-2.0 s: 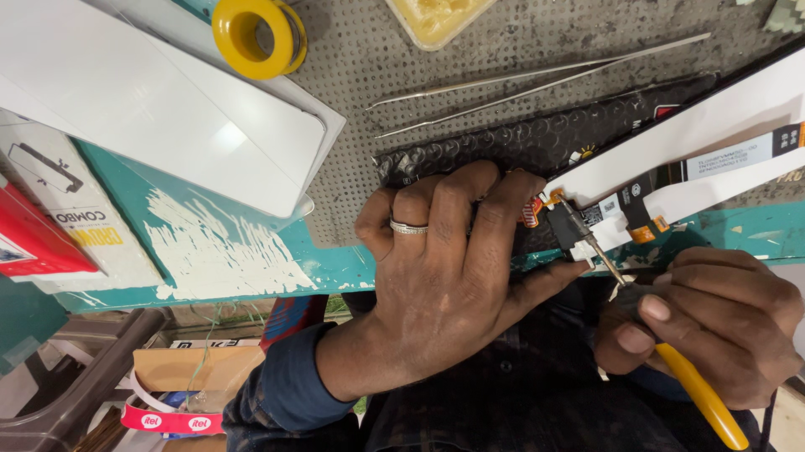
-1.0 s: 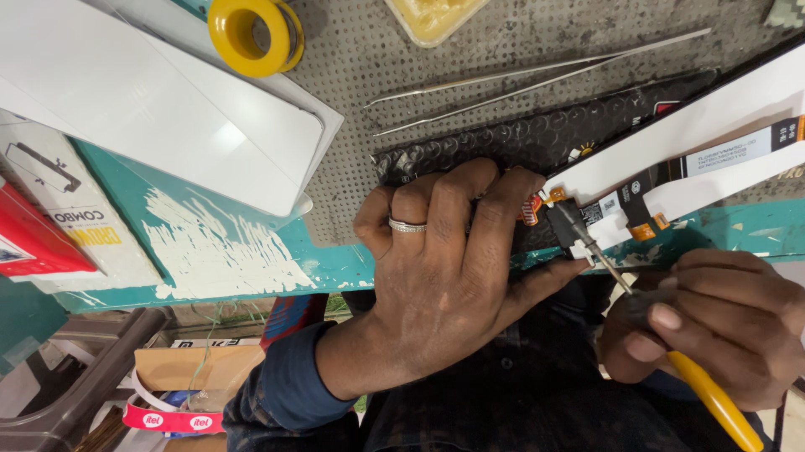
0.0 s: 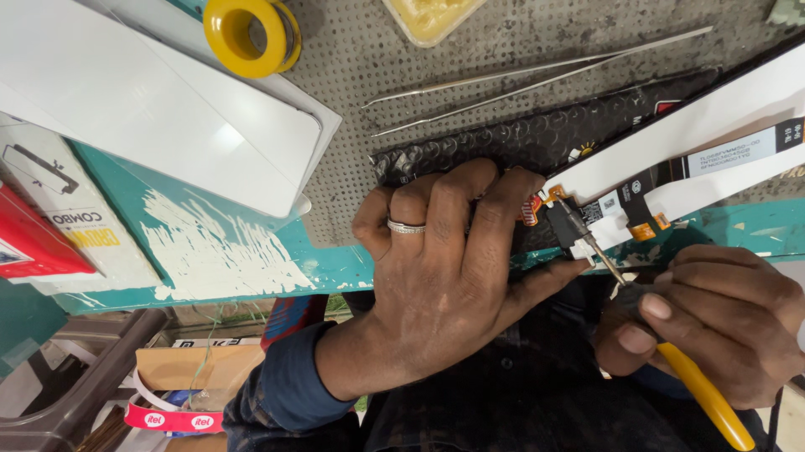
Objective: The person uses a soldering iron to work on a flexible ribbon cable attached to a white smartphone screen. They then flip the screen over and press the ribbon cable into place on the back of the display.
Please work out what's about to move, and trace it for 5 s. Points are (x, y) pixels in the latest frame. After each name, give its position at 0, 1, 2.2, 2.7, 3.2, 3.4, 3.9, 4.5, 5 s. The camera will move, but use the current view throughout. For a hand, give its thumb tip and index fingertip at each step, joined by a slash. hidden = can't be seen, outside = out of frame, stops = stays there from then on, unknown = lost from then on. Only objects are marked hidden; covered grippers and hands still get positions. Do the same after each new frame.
yellow-handled soldering iron: (639, 304) (645, 306) (640, 306) (643, 314) (638, 307) (639, 308) (628, 314) outside outside
white smartphone screen with orange ribbon cable: (717, 143) (718, 143) (718, 147) (717, 146) (717, 145) (716, 146) (716, 146) (756, 189) (752, 273)
left hand: (572, 268)/(512, 182) (579, 267)/(516, 178) (579, 272)/(516, 182) (583, 270)/(519, 178) (585, 270)/(520, 177) (584, 271)/(519, 178) (586, 267)/(521, 175) (590, 302)/(526, 211) (584, 345)/(546, 262)
right hand: (622, 324)/(647, 301) (629, 317)/(660, 303) (638, 318)/(649, 300) (626, 334)/(645, 310) (626, 317)/(651, 302) (633, 320)/(654, 302) (609, 328)/(641, 321) outside outside

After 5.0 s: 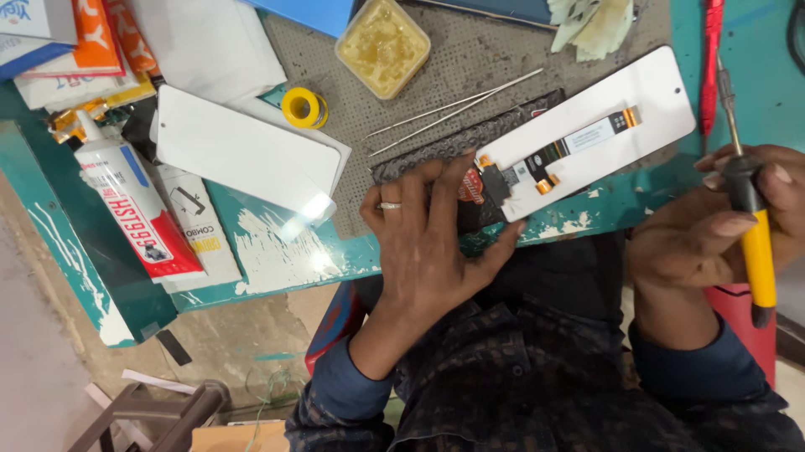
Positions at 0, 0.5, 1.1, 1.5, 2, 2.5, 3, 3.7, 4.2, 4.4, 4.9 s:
yellow-handled soldering iron: (745, 186) (765, 235) (770, 236) (715, 203) (604, 119) (624, 55) (607, 6) outside outside outside outside
white smartphone screen with orange ribbon cable: (587, 134) (617, 196) (623, 203) (611, 186) (598, 188) (549, 164) (504, 174) (489, 158) (497, 154) (503, 151) (522, 141)
left hand: (517, 228)/(463, 154) (526, 240)/(485, 190) (511, 210)/(485, 161) (477, 182)/(435, 127) (472, 189)/(423, 120) (477, 141)/(421, 93) (465, 116)/(409, 74) (471, 103)/(463, 90) (469, 103)/(468, 87) (462, 102)/(466, 88) (461, 103)/(474, 81)
right hand: (736, 224)/(766, 177) (747, 254)/(793, 215) (739, 256)/(761, 227) (678, 226)/(692, 203) (535, 196)/(576, 128) (547, 137)/(598, 58) (536, 91)/(589, 17) (495, 74)/outside (516, 64)/outside (522, 62)/outside (533, 47)/outside

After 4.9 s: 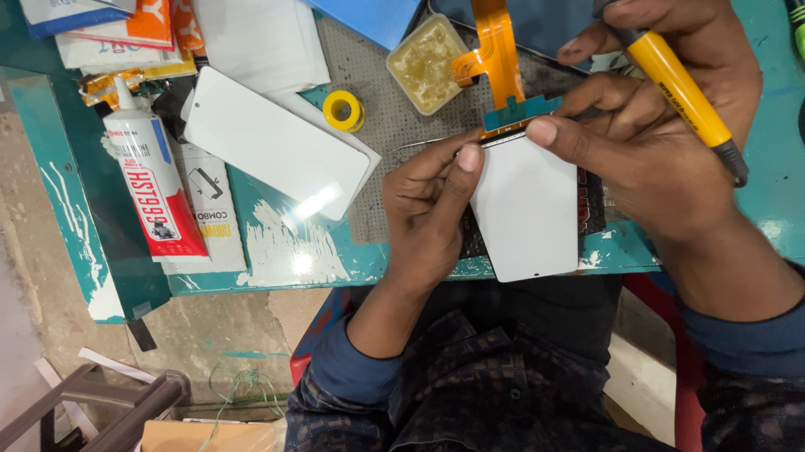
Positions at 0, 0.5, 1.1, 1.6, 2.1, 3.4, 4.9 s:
yellow-handled soldering iron: (625, 20) (638, 23) (620, 38) (598, 42) (630, 51) (571, 142) (592, 69)
white smartphone screen with orange ribbon cable: (528, 202) (515, 194) (505, 208) (501, 212) (501, 221) (500, 246) (499, 248)
left hand: (475, 157)/(489, 137) (477, 165)/(478, 138) (476, 160)/(476, 144) (477, 166)/(475, 152) (475, 161)/(473, 142) (510, 184)/(493, 188) (504, 193)/(487, 183)
right hand: (550, 119)/(610, 26) (577, 107)/(639, 30) (576, 115)/(614, 38) (545, 133)/(586, 54) (554, 144)/(612, 57) (526, 199)/(539, 174) (545, 180)/(601, 85)

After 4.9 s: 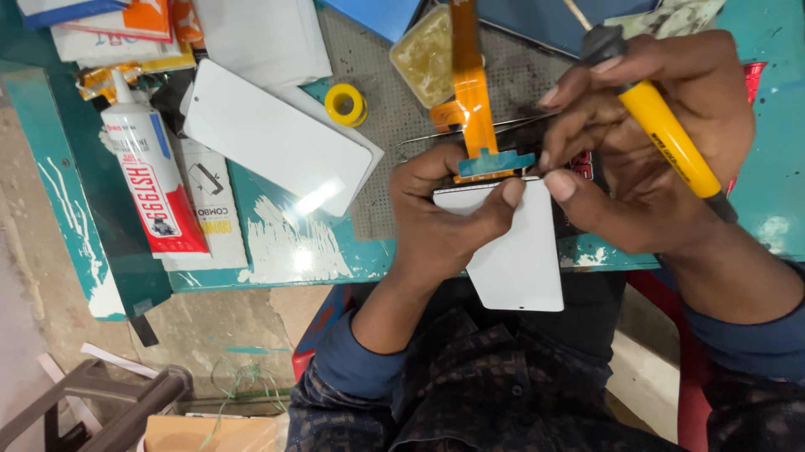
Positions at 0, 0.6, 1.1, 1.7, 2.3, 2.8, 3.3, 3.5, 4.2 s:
yellow-handled soldering iron: (610, 58) (596, 62) (582, 74) (643, 32) (665, 27) (654, 31) (637, 33) (644, 29) (672, 29)
white smartphone screen with orange ribbon cable: (509, 244) (514, 236) (518, 237) (537, 221) (551, 224) (547, 221) (536, 221) (537, 216) (554, 216)
left hand: (515, 188)/(497, 177) (527, 191)/(486, 205) (521, 185)/(503, 183) (495, 174)/(501, 168) (484, 178)/(499, 158) (538, 166)/(532, 150) (535, 164)/(525, 150) (534, 163)/(527, 148) (490, 170)/(499, 206)
right hand: (558, 174)/(620, 74) (549, 176)/(605, 63) (546, 174)/(584, 76) (572, 138)/(632, 32) (589, 135)/(657, 19) (586, 136)/(651, 24) (567, 141)/(614, 72) (576, 139)/(631, 37) (584, 140)/(649, 12)

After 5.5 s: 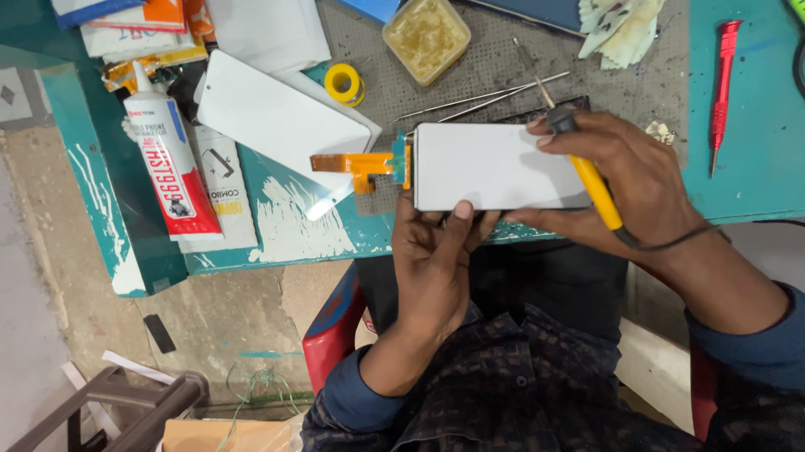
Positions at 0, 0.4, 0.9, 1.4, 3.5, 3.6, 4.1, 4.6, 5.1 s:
yellow-handled soldering iron: (566, 131) (589, 123) (584, 246) (539, 247) hidden hidden hidden hidden hidden
white smartphone screen with orange ribbon cable: (509, 166) (527, 151) (523, 162) (523, 162) (523, 162) (523, 162) (525, 143) (533, 146) (523, 136)
clear plastic film sheet: hidden hidden hidden hidden hidden (259, 141) (265, 133) (46, 185) (497, 221)
left hand: (464, 202)/(447, 171) (498, 281)/(484, 236) (608, 310)/(596, 281) (560, 285)/(567, 276) (279, 159)/(184, 117) (278, 149)/(155, 81) (268, 126)/(186, 69) outside (549, 315)/(538, 299)
right hand: (516, 221)/(549, 146) (536, 217)/(578, 138) (569, 267)/(626, 217) (534, 355)/(554, 331) (581, 226)/(602, 197) (552, 218)/(570, 190) (548, 174)/(564, 143) (580, 172)/(600, 146) (580, 252)/(572, 206)

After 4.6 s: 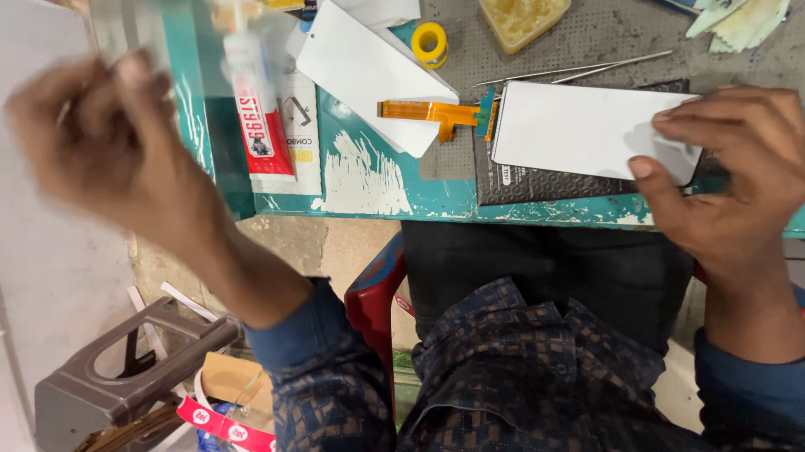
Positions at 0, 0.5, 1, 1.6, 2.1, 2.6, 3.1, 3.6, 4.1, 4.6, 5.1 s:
clear plastic film sheet: (176, 107) (549, 198) (592, 254) (561, 268) (588, 105) (604, 114) (631, 153) (634, 171) (563, 51) stops
left hand: (143, 70)/(114, 85) (588, 291)/(580, 272) (542, 229)/(539, 198) (549, 247)/(568, 226) (512, 149)/outside (498, 82)/outside (493, 64)/outside (481, 62)/outside (479, 69)/outside (473, 90)/outside (472, 94)/outside
right hand: (644, 160)/(671, 135) (630, 239)/(630, 192) (614, 285)/(644, 229) (655, 314)/(636, 277) (647, 185)/(684, 108) (678, 204)/(688, 150) (709, 249)/(709, 240) (727, 284)/(729, 286) (636, 122)/(686, 11) (644, 104)/(697, 7) (640, 104)/(696, 22)

